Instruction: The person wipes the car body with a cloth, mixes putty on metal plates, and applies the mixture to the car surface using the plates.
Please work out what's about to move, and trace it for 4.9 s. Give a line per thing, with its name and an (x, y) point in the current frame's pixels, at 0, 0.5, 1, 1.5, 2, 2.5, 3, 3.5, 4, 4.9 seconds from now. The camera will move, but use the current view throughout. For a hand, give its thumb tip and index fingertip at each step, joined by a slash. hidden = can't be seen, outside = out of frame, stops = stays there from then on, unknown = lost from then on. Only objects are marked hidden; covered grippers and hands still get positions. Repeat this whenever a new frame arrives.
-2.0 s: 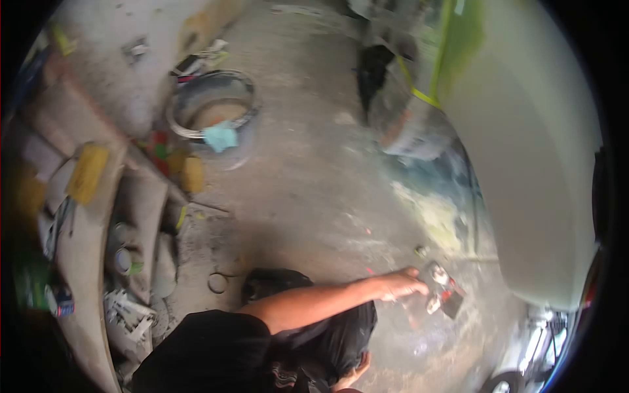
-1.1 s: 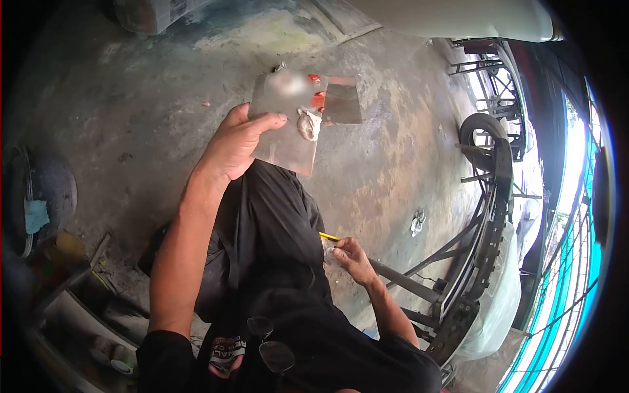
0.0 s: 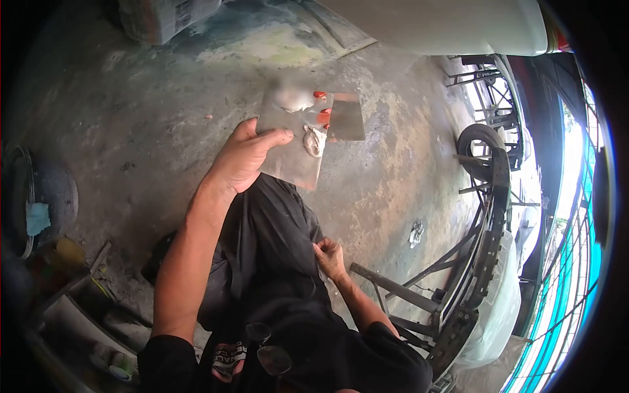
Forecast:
metal mixing plate with putty: (294, 137) (292, 136) (284, 120) (286, 123) (290, 125) (291, 124) (297, 122) (293, 118) (264, 112) (287, 136)
metal spreader plate: (345, 117) (345, 115) (334, 88) (337, 69) (341, 72) (339, 82) (347, 78) (339, 74) (320, 59) (338, 43)
white cloth: hidden (341, 295) (399, 220) (551, 66) (430, 64) (538, 71) (504, 93) (506, 86) (453, 81) (488, 81)
left hand: (289, 133)/(291, 125) (286, 133)/(288, 124) (274, 120)/(275, 109) (278, 128)/(275, 108) (282, 129)/(278, 108) (283, 128)/(283, 112) (291, 128)/(291, 114) (288, 123)/(288, 110) (260, 127)/(262, 95) (275, 136)/(277, 102)
right hand: (313, 248)/(313, 250) (335, 289)/(328, 284) (414, 219)/(415, 201) (508, 53)/(539, 36) (400, 69)/(385, 39) (520, 52)/(547, 54) (523, 101)/(529, 109) (513, 73)/(540, 117) (485, 103)/(476, 88) (461, 66)/(479, 60)

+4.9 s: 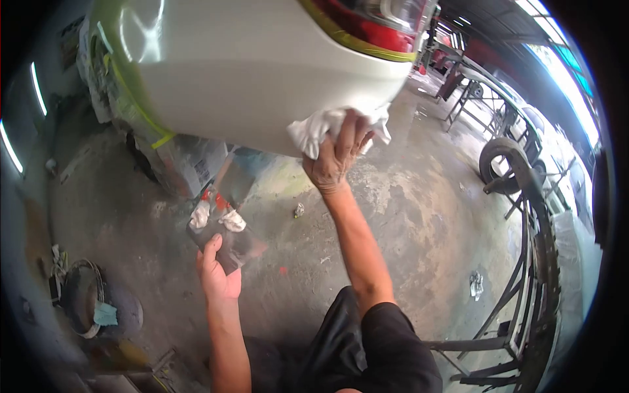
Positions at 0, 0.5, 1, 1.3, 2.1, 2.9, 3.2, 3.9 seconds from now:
metal mixing plate with putty: (224, 237) (237, 229) (231, 234) (233, 231) (232, 235) (225, 225) (213, 224) (210, 225)
metal spreader plate: (232, 182) (248, 180) (242, 180) (244, 176) (244, 183) (227, 175) (211, 179) (207, 189)
white cloth: (337, 130) (352, 163) (370, 108) (377, 105) (369, 124) (375, 136) (294, 157) (308, 168)
left hand: (215, 237)/(216, 222) (225, 233)/(227, 216) (223, 237)/(222, 219) (222, 233)/(226, 223) (221, 235)/(225, 224) (216, 230)/(212, 217) (208, 229)/(200, 217) (205, 231)/(199, 222)
right hand: (311, 140)/(312, 127) (344, 178)/(336, 166) (334, 107)/(360, 89) (379, 93)/(398, 89) (379, 111)/(390, 107) (363, 139)/(383, 131) (300, 172)/(294, 160) (334, 163)/(315, 151)

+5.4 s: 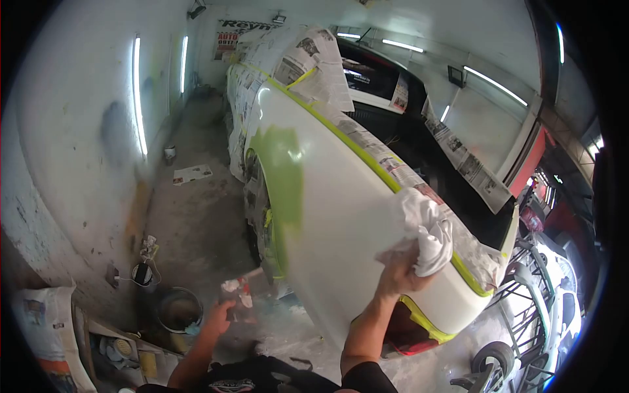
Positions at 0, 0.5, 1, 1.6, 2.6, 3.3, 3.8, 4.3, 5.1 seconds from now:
metal mixing plate with putty: (239, 300) (223, 257) (209, 191) (210, 186) (205, 168) (197, 156) (196, 154) (196, 163) (186, 177)
metal spreader plate: (255, 281) (237, 239) (226, 182) (226, 178) (217, 163) (209, 150) (205, 148) (204, 160) (193, 179)
white cloth: (421, 230) (363, 176) (295, 125) (335, 150) (291, 119) (276, 102) (247, 134) (246, 144) (253, 179)
left hand: (233, 309)/(231, 300) (219, 268)/(216, 256) (205, 190)/(207, 191) (205, 184)/(210, 183) (202, 168)/(205, 169) (195, 155)/(197, 156) (194, 153)/(196, 154) (194, 162)/(196, 164) (184, 175)/(184, 180)
right hand: (418, 238)/(430, 229) (348, 171)/(355, 158) (295, 111)/(301, 108) (331, 146)/(339, 138) (288, 119)/(295, 107) (270, 104)/(276, 96) (240, 138)/(240, 134) (241, 150)/(241, 143) (251, 181)/(252, 179)

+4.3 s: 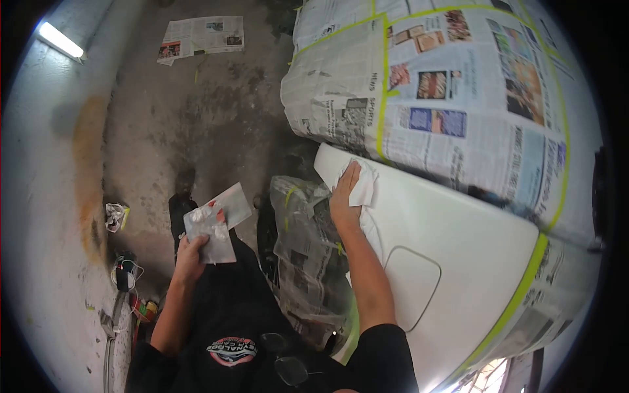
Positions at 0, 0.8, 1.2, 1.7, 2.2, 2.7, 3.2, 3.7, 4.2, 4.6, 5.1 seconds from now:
metal mixing plate with putty: (209, 234) (176, 209) (171, 206) (177, 157) (201, 148) (196, 208) (205, 113) (205, 108) (200, 118) (199, 100) (206, 97)
metal spreader plate: (232, 205) (193, 189) (188, 176) (223, 128) (258, 132) (256, 213) (248, 149) (236, 149) (233, 166) (229, 149) (239, 149)
white cloth: (361, 190) (317, 162) (328, 165) (369, 230) (309, 285) (181, 292) (144, 247) hidden hidden hidden hidden
left hand: (204, 237)/(207, 227) (171, 208)/(170, 207) (163, 206)/(164, 200) (169, 157)/(176, 147) (191, 147)/(204, 139) (187, 206)/(198, 199) (203, 106)/(213, 110) (201, 102)/(206, 111) (197, 109)/(207, 116) (195, 93)/(206, 99) (204, 88)/(215, 95)
right hand: (338, 187)/(351, 166) (312, 163)/(316, 154) (322, 173)/(323, 159) (359, 228)/(367, 210) (308, 312)/(323, 303) (178, 304)/(181, 300) (126, 262)/(131, 264) (107, 226)/(114, 230) (103, 220)/(110, 224) (97, 212)/(104, 217) (95, 208)/(102, 213)

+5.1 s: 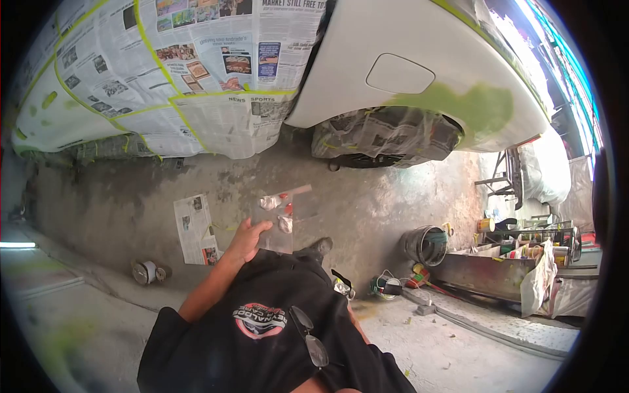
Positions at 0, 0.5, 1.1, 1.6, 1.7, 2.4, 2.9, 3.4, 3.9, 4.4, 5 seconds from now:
metal mixing plate with putty: (273, 222) (282, 221) (285, 217) (278, 214) (283, 215) (349, 213) (421, 221) (440, 198) (470, 162) (473, 156) (481, 158)
metal spreader plate: (301, 202) (313, 203) (315, 200) (306, 195) (311, 196) (377, 207) (442, 220) (456, 203) (483, 166) (484, 157) (489, 156)
left hand: (269, 223)/(271, 217) (278, 222)/(280, 216) (281, 218)/(284, 211) (272, 215)/(273, 207) (276, 215)/(279, 207) (345, 212)/(347, 205) (421, 220)/(420, 215) (442, 196)/(439, 195) (470, 160)/(467, 160) (475, 156)/(467, 153) (482, 158)/(479, 156)
right hand: (328, 301)/(332, 296) (336, 301)/(333, 294) (324, 286)/(327, 287) (325, 285)/(326, 285) (328, 285)/(331, 286) (342, 287)/(343, 287) (409, 275)/(404, 275) (503, 194)/(508, 188) (512, 93)/(522, 86) (511, 93)/(520, 81) (520, 94)/(531, 96)

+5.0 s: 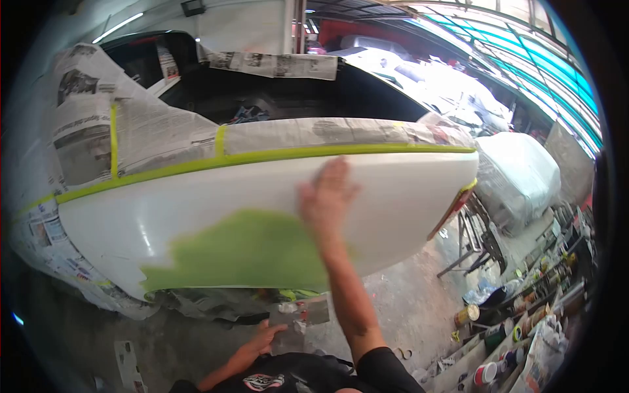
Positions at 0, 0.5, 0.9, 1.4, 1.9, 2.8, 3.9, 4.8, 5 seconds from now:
metal mixing plate with putty: (289, 324) (294, 313) (350, 300) (363, 294) (364, 297) (376, 295) (376, 290) (395, 288) (392, 301)
metal spreader plate: (316, 311) (325, 307) (385, 287) (419, 306) (397, 304) (393, 312) (392, 303) (433, 318) (403, 325)
left hand: (285, 326)/(286, 322) (290, 316)/(294, 311) (347, 301)/(354, 292) (360, 296)/(366, 288) (363, 300)/(367, 294) (374, 293)/(377, 287) (375, 287)/(379, 283) (395, 285)/(400, 287) (392, 299)/(395, 301)
right hand: (296, 186)/(335, 162) (386, 202)/(406, 187) (394, 302)/(380, 290) (419, 313)/(422, 301) (390, 318)/(385, 300) (393, 334)/(392, 312) (397, 330)/(395, 310) (424, 332)/(431, 314) (404, 339)/(404, 318)

